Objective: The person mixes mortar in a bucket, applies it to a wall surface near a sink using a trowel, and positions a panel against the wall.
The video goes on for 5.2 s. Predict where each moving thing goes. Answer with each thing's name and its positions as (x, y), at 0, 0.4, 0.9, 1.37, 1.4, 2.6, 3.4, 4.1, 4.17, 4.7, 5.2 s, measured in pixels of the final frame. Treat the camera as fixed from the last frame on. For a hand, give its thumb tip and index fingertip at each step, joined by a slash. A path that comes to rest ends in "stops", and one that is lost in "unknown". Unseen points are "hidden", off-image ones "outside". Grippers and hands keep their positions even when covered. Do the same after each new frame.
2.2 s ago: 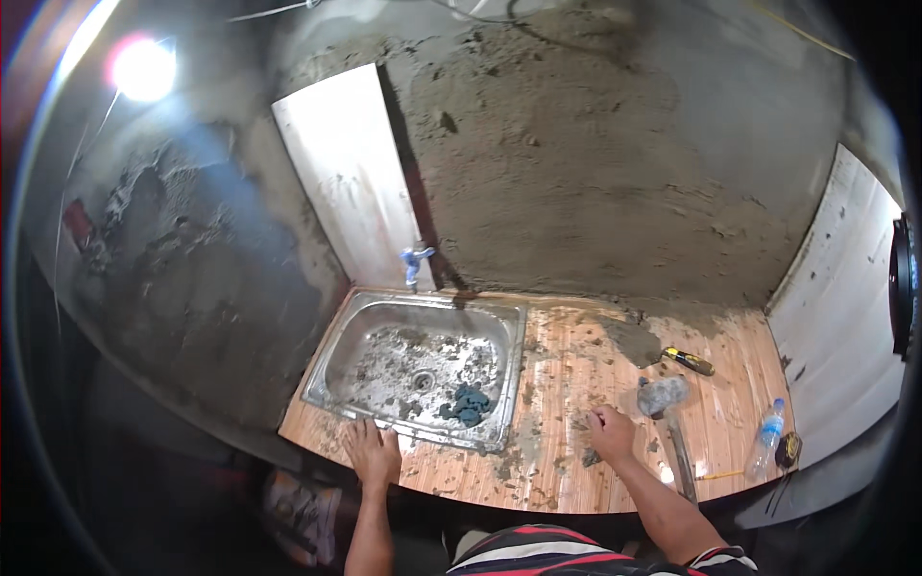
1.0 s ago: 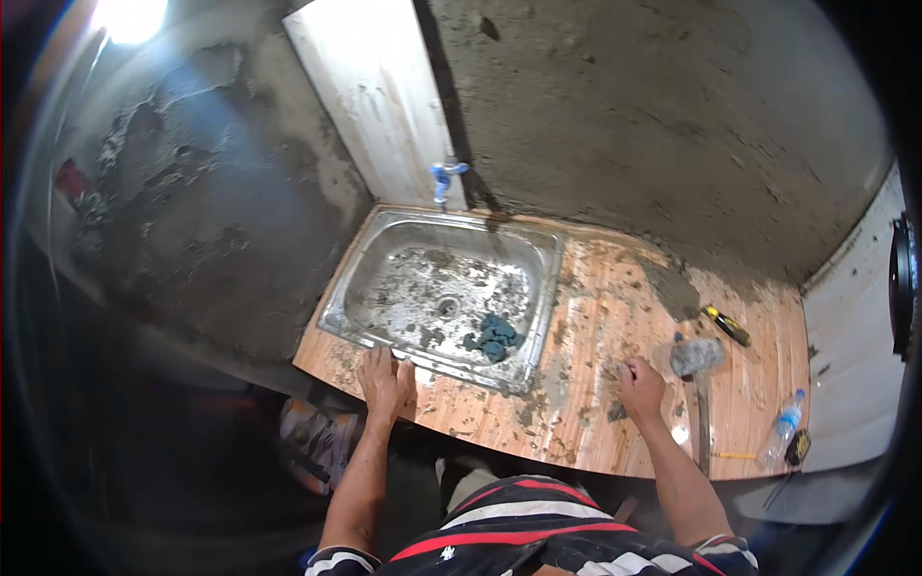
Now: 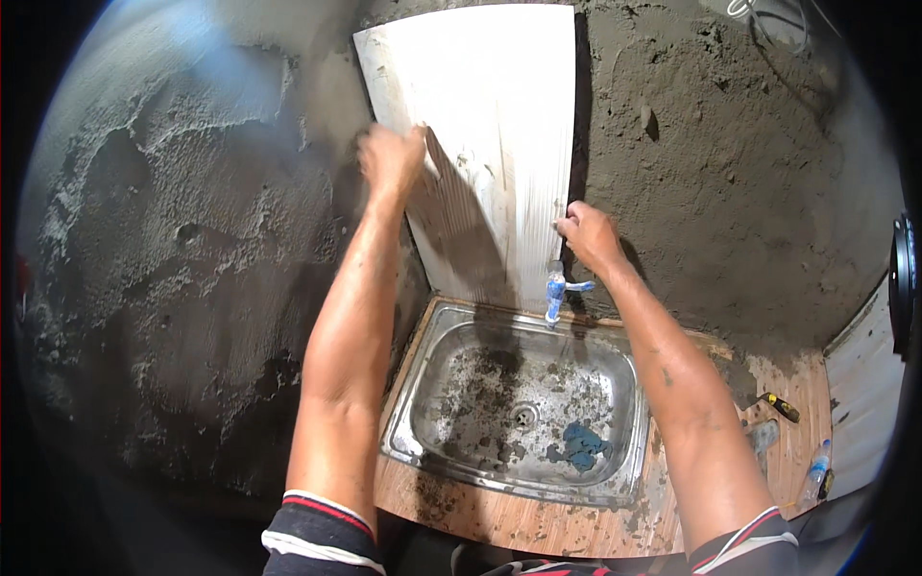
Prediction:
large white wood-grain tile: (483, 158) (486, 154) (488, 160) (481, 172) (481, 172) (479, 172) (488, 182) (487, 188) (491, 190) (494, 167) (471, 151)
left hand: (422, 129)/(379, 129) (415, 38)/(394, 19) (413, 35)/(381, 7) (408, 35)/(381, 19) (406, 37)/(380, 21) (408, 32)/(381, 19) (419, 34)/(391, 18) stops
right hand: (558, 223)/(568, 222) (560, 219)/(571, 224) (560, 219)/(573, 225) (554, 218)/(571, 225) (553, 218)/(570, 225) (554, 217)/(571, 225) (559, 217)/(573, 226) (558, 215)/(574, 223) (561, 219)/(577, 227) (566, 219)/(572, 222) (760, 462)/(769, 451)

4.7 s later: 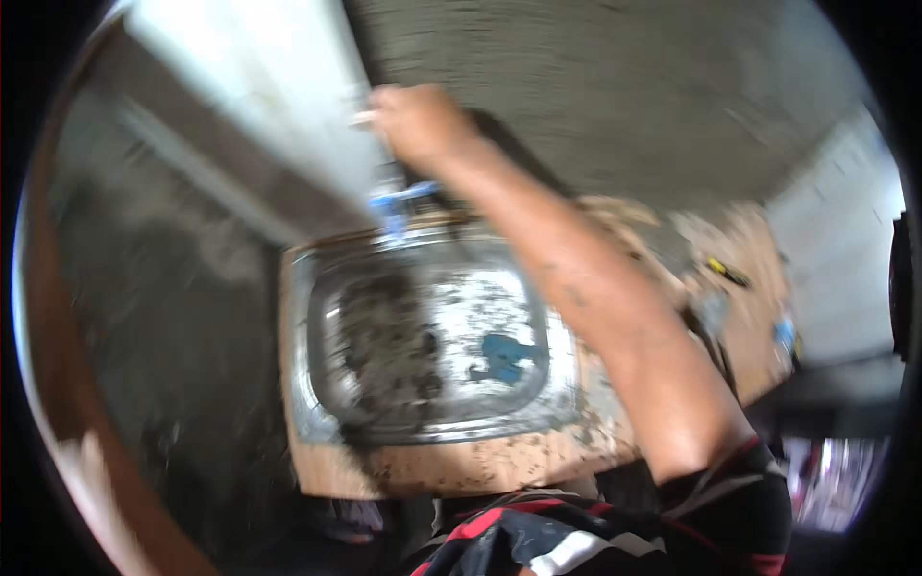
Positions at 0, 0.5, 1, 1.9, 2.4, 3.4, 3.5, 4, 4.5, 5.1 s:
large white wood-grain tile: (252, 101) (236, 91) (238, 122) (248, 110) (254, 103) (247, 92) (238, 90) (240, 90) (233, 105) (235, 113)
rubber mallet with wooden handle: (715, 331) (715, 331) (680, 341) (390, 263) (600, 332) hidden hidden hidden hidden hidden
right hand: (369, 117)/(382, 117) (713, 332)/(721, 319) (689, 360)/(692, 351) (408, 273)/(427, 277) (609, 342)/(614, 318) (396, 139)/(425, 126) (363, 95)/(391, 80) (359, 80)/(385, 78) (344, 83)/(373, 83) (346, 80)/(375, 82)

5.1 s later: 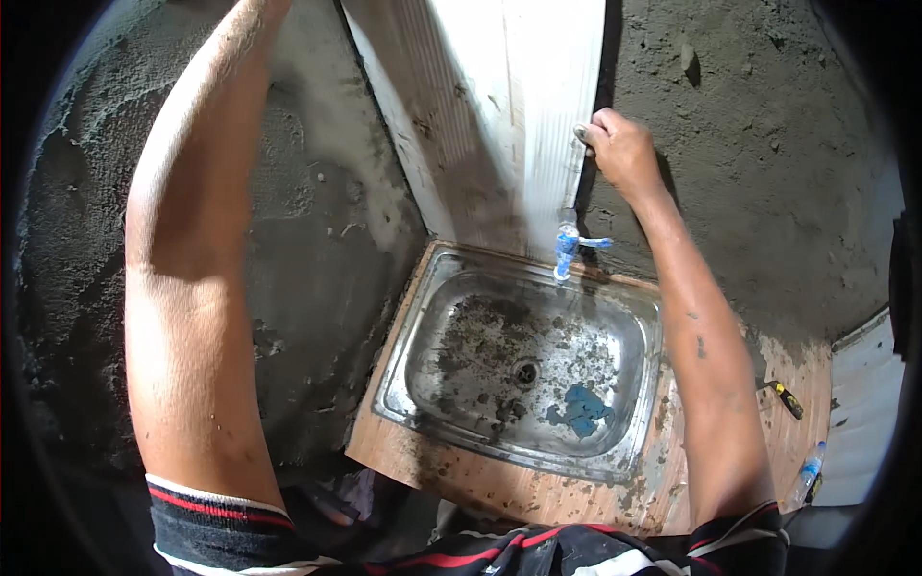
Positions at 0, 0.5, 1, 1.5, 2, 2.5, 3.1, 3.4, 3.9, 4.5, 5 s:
large white wood-grain tile: (486, 101) (479, 99) (493, 102) (483, 105) (490, 108) (488, 110) (488, 117) (485, 115) (485, 120) (485, 117) (491, 112)

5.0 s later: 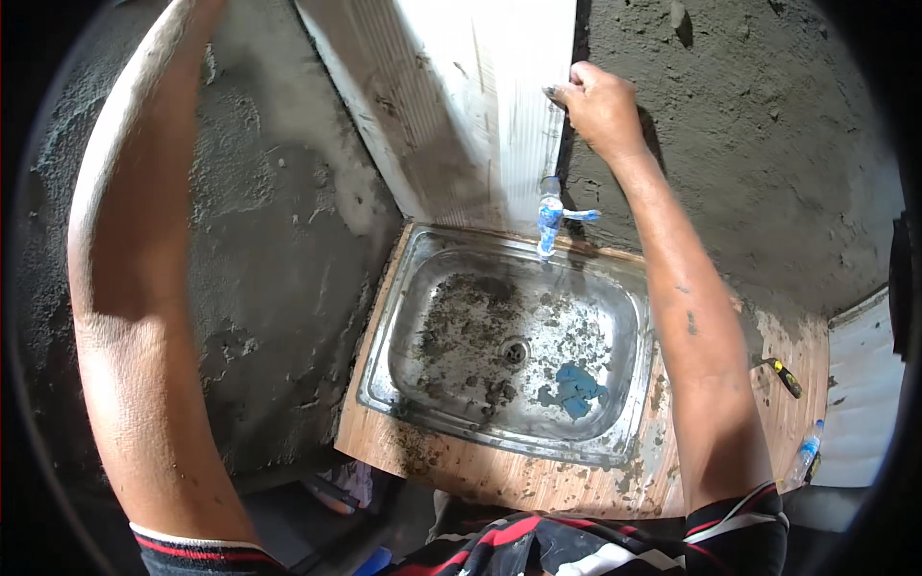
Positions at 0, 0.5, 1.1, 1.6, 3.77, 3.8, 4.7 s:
large white wood-grain tile: (449, 84) (430, 96) (446, 98) (445, 90) (424, 84) (425, 83) (384, 96)
right hand: (553, 84)/(570, 94) (538, 88)/(551, 98) (545, 85)/(559, 97) (551, 90)/(565, 96) (531, 93)/(559, 97) (532, 95)/(560, 98) (503, 92)/(524, 86)

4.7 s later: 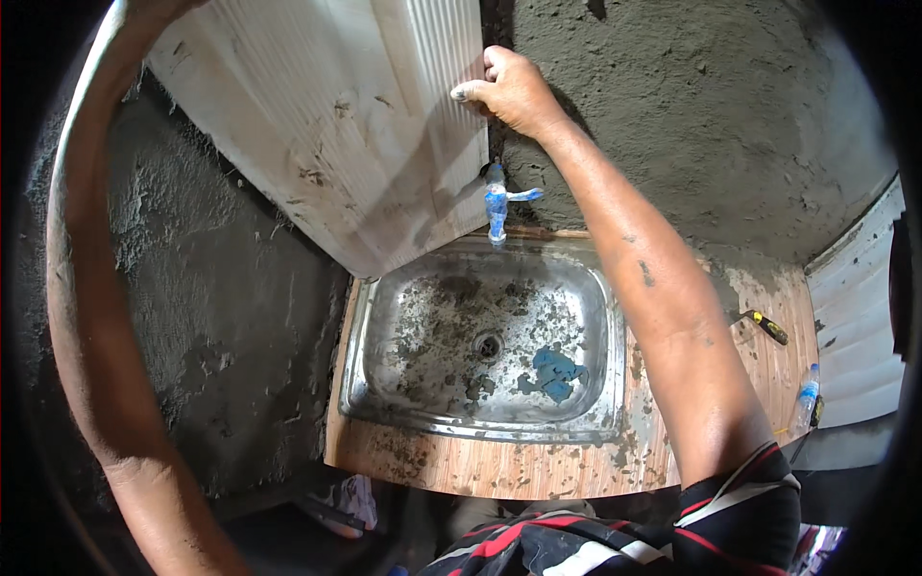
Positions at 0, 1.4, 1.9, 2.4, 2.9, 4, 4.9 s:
large white wood-grain tile: (346, 104) (239, 229) (355, 562) (422, 539) (418, 493) (420, 479) (433, 440)
right hand: (453, 90)/(473, 82) (434, 243)/(453, 210) (471, 426)/(487, 425) (501, 481)/(510, 481) (496, 486)/(498, 485) (500, 481)/(484, 477) (485, 335)/(489, 326)

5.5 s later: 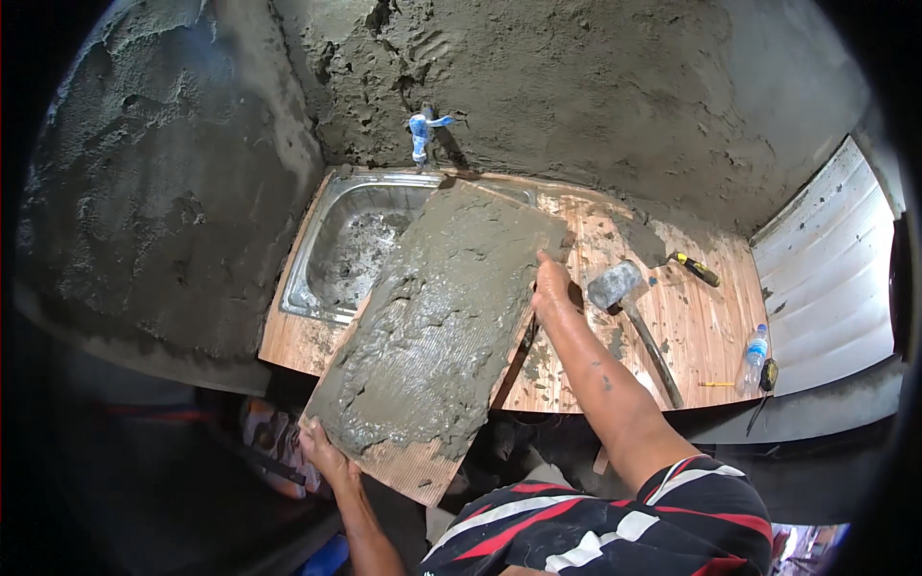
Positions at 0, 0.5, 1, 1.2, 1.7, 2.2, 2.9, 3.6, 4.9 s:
large white wood-grain tile: (439, 331) (470, 316) (484, 310) (483, 310) (490, 318) stops
trowel with yellow and black handle: (668, 256) (668, 256) (668, 256) (668, 256) (665, 256) (671, 217) (359, 89) (376, 52) outside
left hand: (315, 419)/(317, 412) (345, 389)/(347, 383) (365, 393)/(366, 391) (364, 395)/(370, 388) (390, 416)/(394, 407) (406, 454)/(400, 456) (320, 307)/(325, 307) (315, 297)/(319, 302) (321, 303)/(323, 308)
right hand: (539, 248)/(535, 251) (567, 231)/(570, 250) (562, 245)/(569, 247) (560, 242)/(570, 243) (675, 268)/(690, 254) (688, 237)/(698, 238) (384, 90)/(403, 83) (402, 52)/(425, 43) outside

